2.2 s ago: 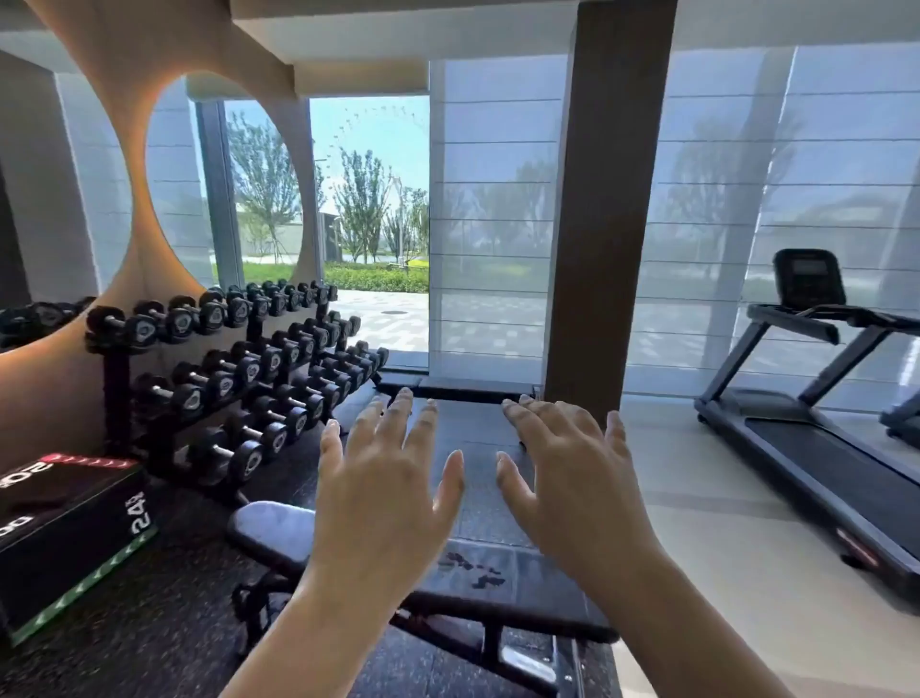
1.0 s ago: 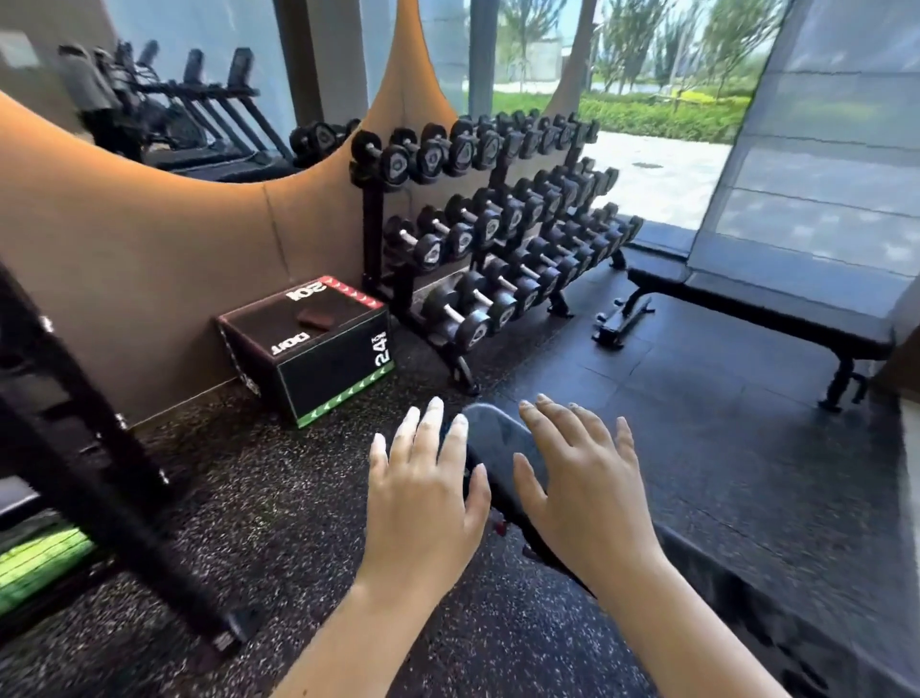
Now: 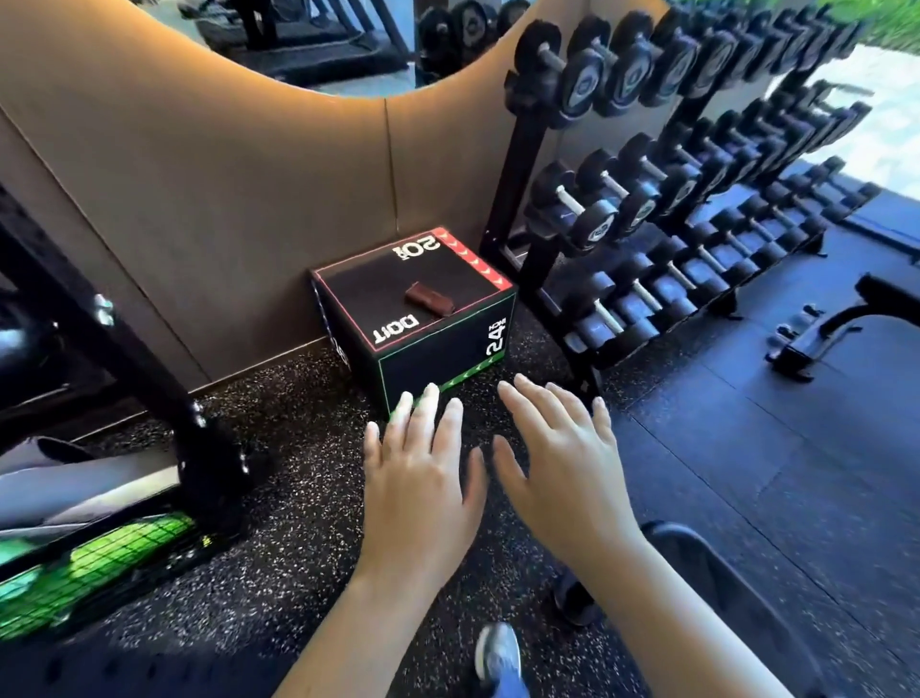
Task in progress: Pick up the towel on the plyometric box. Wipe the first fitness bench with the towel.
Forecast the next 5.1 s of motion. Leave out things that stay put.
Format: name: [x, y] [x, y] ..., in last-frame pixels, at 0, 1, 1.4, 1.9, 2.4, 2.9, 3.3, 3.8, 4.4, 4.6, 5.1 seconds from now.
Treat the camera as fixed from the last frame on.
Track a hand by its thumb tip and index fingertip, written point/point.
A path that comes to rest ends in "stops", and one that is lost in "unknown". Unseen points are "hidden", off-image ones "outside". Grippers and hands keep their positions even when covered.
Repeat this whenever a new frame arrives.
brown folded towel: [430, 299] [430, 299] [430, 299] [430, 299] [430, 299] [431, 298] [433, 293] [455, 267] [533, 271] [567, 297] [687, 434]
left hand: [470, 459]/[450, 409] [423, 244]/[417, 227] [408, 272]/[404, 260] [408, 314]/[405, 304] [409, 314]/[405, 304] [410, 317]/[406, 306] [411, 306]/[408, 298] [432, 268]/[430, 267] [508, 251]/[511, 245] [540, 275]/[545, 270] [656, 392]/[670, 381]
right hand: [496, 442]/[506, 387] [449, 239]/[453, 223] [422, 260]/[424, 249] [420, 299]/[423, 288] [419, 303]/[420, 291] [422, 307]/[421, 295] [424, 298]/[424, 288] [445, 270]/[449, 258] [523, 268]/[537, 255] [555, 294]/[573, 281] [676, 415]/[714, 409]

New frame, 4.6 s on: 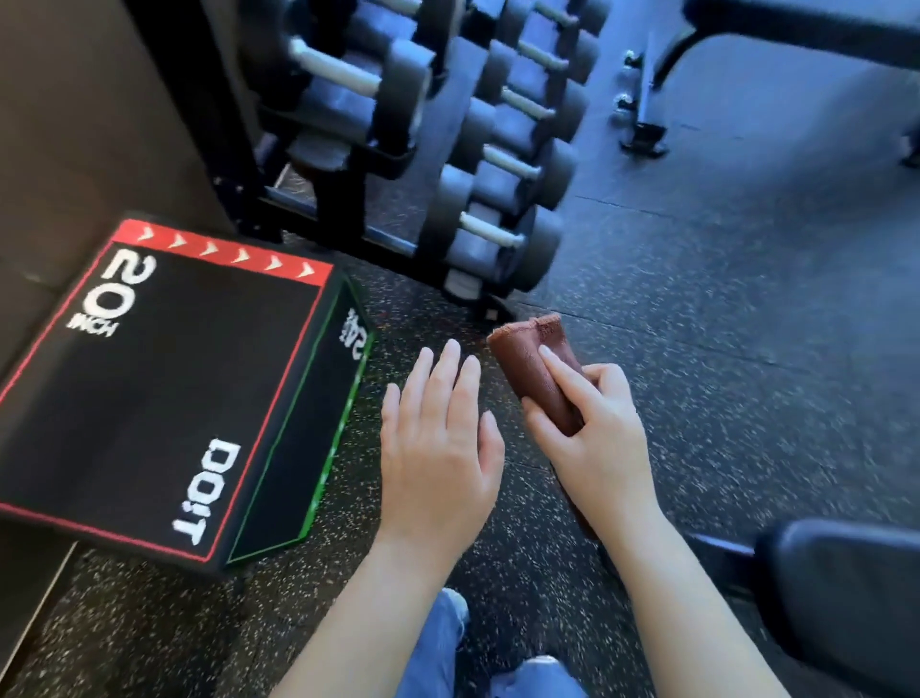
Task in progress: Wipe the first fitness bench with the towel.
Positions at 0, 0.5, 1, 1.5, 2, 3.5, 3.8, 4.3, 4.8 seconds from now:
brown folded towel: [563, 409] outside outside hidden hidden outside outside outside outside
left hand: [484, 413]/[469, 365] outside outside outside unknown
right hand: [524, 406]/[540, 347] outside outside unknown

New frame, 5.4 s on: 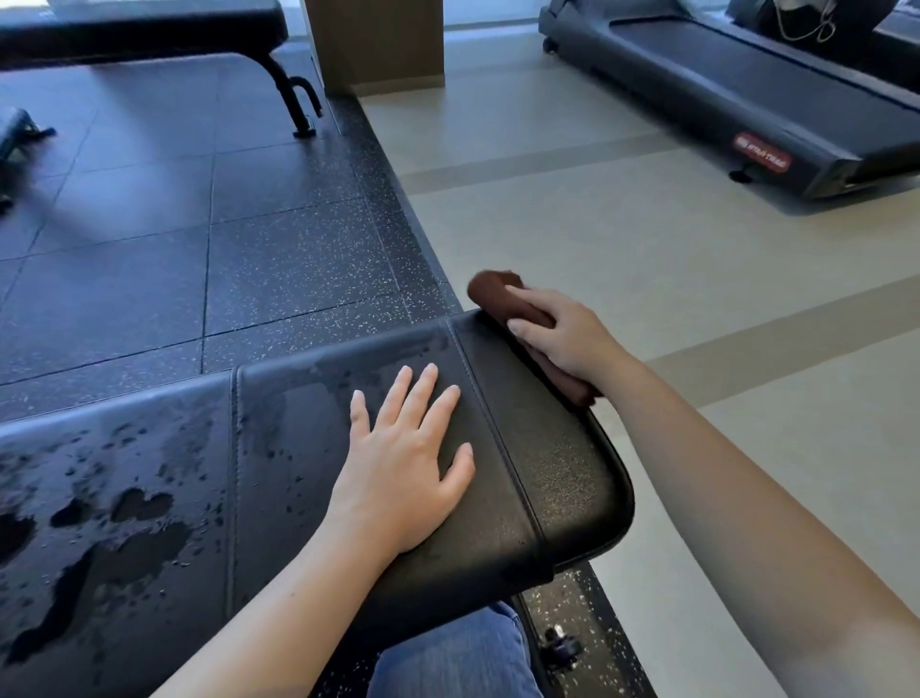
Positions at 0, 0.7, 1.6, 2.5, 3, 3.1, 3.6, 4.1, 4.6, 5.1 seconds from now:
brown folded towel: [532, 337] [550, 345] [559, 353] [550, 473] [505, 423] [503, 426] [464, 372] [455, 396] [469, 489] [448, 522]
left hand: [468, 434]/[453, 368] [467, 435]/[455, 369] [468, 436]/[453, 371] [414, 566]/[384, 518] [409, 563]/[382, 509] [410, 564]/[383, 510] [425, 579]/[395, 519] [402, 606]/[366, 536] [405, 613]/[367, 539] [400, 624]/[355, 544]
right hand: [509, 325]/[505, 288] [533, 329]/[519, 283] [531, 332]/[522, 297] [497, 465]/[481, 412] [446, 400]/[442, 349] [441, 423]/[437, 364] [423, 365]/[415, 319] [415, 382]/[408, 338] [414, 471]/[400, 418] [390, 525]/[380, 465]

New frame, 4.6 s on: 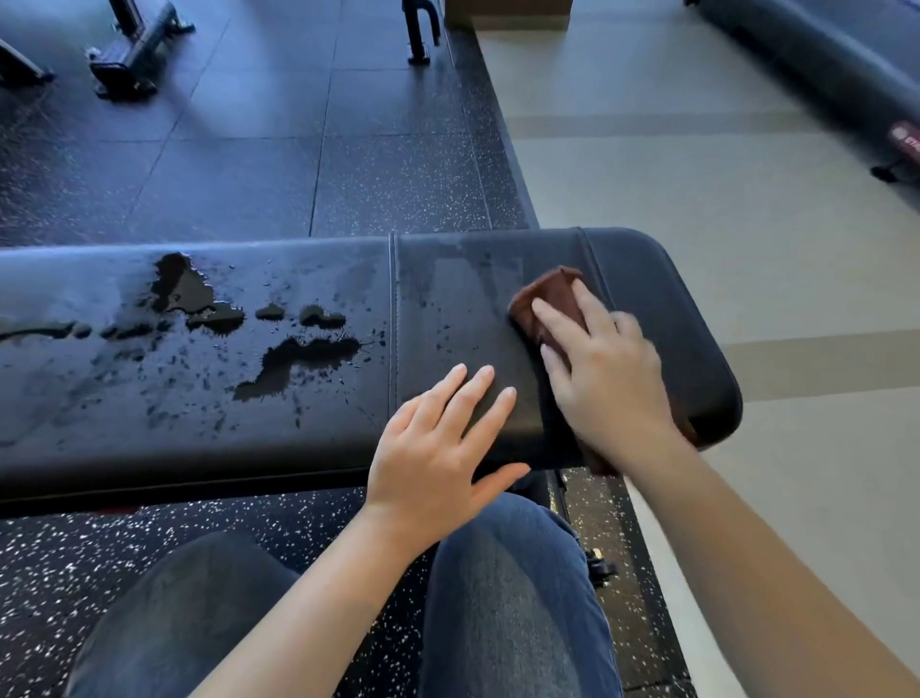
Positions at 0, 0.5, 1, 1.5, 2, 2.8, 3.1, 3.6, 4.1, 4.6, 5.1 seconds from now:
brown folded towel: [591, 366] [572, 385] [534, 358] [518, 266] [497, 272] [464, 285] [451, 379] [427, 385] [404, 262] [353, 425] [349, 404]
left hand: [522, 447]/[498, 385] [518, 452]/[487, 386] [437, 462]/[418, 384] [438, 463]/[418, 383] [440, 460]/[419, 384] [430, 464]/[411, 386] [371, 474]/[363, 394] [371, 471]/[360, 392] [312, 471]/[305, 386] [212, 495]/[219, 407] [213, 494]/[223, 396]
right hand: [545, 341]/[540, 295] [519, 378]/[519, 327] [487, 344]/[487, 295] [476, 251]/[480, 221] [467, 251]/[465, 223] [425, 271]/[425, 239] [407, 349]/[407, 301] [375, 378]/[373, 329] [368, 248]/[368, 226] [310, 410]/[316, 365] [305, 367]/[311, 322]

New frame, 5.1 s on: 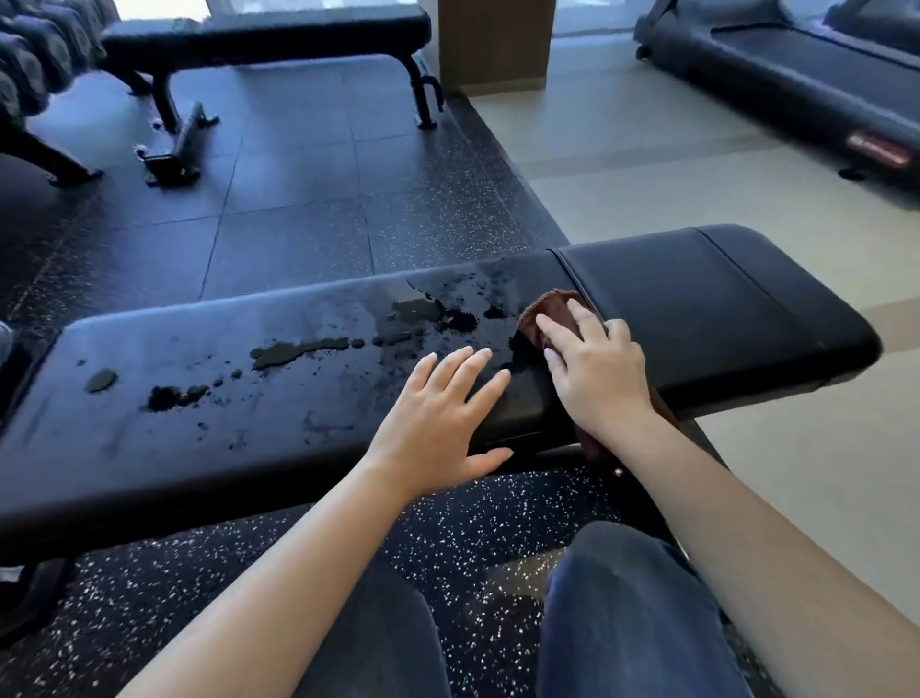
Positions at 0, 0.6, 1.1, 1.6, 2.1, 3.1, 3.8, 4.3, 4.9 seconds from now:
brown folded towel: [589, 370] [574, 355] [518, 298] [517, 296] [475, 290] [453, 372] [418, 296] [399, 317] [362, 315]
left hand: [502, 454]/[493, 375] [504, 450]/[485, 372] [507, 448]/[481, 372] [505, 448]/[467, 375] [446, 450]/[401, 386] [382, 474]/[360, 396] [377, 470]/[351, 394] [322, 476]/[292, 424] [320, 479]/[293, 423]
right hand: [548, 346]/[542, 312] [529, 343]/[519, 309] [483, 287]/[478, 263] [489, 281]/[484, 259] [449, 284]/[444, 260] [415, 353]/[415, 317] [382, 277]/[384, 258] [364, 299]/[365, 279] [328, 300]/[331, 279]

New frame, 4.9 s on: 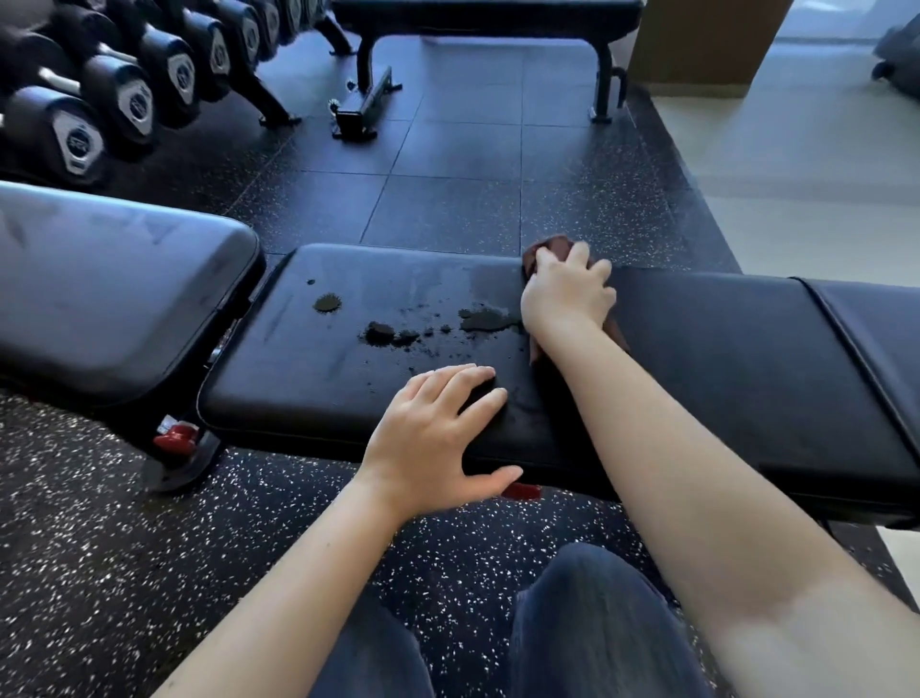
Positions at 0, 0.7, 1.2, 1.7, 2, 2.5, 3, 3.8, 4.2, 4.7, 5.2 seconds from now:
brown folded towel: [569, 301] [527, 324] [496, 366] [448, 399] [478, 284] [454, 346] [418, 384] [392, 375] [372, 324] [339, 282] [290, 316]
left hand: [514, 459]/[492, 393] [421, 444]/[397, 382] [393, 450]/[387, 382] [388, 452]/[386, 382] [391, 447]/[390, 381] [393, 452]/[387, 380] [319, 442]/[328, 372] [306, 440]/[314, 363] [271, 434]/[272, 370] [155, 376]/[170, 345] [150, 375]/[169, 345]
right hand: [543, 277]/[544, 257] [502, 303]/[509, 255] [476, 323]/[482, 282] [432, 370]/[440, 324] [461, 256]/[468, 234] [434, 316]/[440, 277] [397, 355]/[402, 306] [370, 344]/[378, 301] [348, 294]/[357, 262] [316, 257]/[330, 240] [265, 285]/[271, 256]

